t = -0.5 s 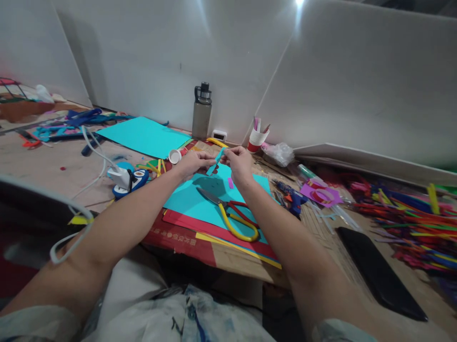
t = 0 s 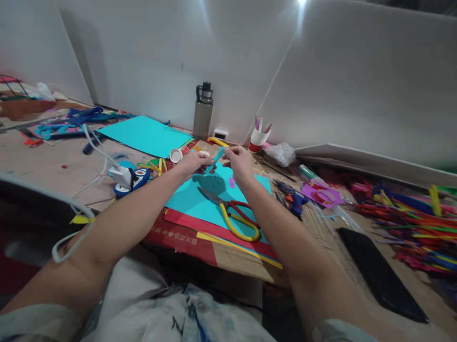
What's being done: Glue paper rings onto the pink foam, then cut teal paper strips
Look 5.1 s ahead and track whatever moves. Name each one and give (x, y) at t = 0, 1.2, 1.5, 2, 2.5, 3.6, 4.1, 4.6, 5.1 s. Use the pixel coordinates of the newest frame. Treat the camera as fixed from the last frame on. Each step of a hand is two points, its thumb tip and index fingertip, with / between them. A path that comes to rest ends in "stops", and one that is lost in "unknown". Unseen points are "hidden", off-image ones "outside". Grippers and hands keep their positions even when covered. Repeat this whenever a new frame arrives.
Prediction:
scissors with yellow and red handles: (229, 213) (229, 213) (229, 213) (232, 206) (246, 189) (237, 187) (235, 188) (234, 191) (231, 214)
teal paper strip: (216, 159) (212, 154) (211, 153) (207, 148) (215, 152) (204, 159) (202, 159) (201, 165) (199, 161)
left hand: (217, 162)/(214, 163) (211, 156)/(210, 158) (210, 156)/(208, 159) (207, 153)/(205, 154) (213, 157)/(211, 157) (214, 166)/(211, 164) (210, 169)/(209, 167) (207, 175)/(208, 172) (205, 158)/(201, 158)
right hand: (225, 147)/(228, 151) (215, 168)/(218, 168) (224, 186)/(226, 185) (242, 216)/(230, 200) (238, 190)/(240, 187) (228, 187)/(232, 194) (224, 190)/(230, 196) (224, 192)/(235, 203) (235, 218)/(232, 209)

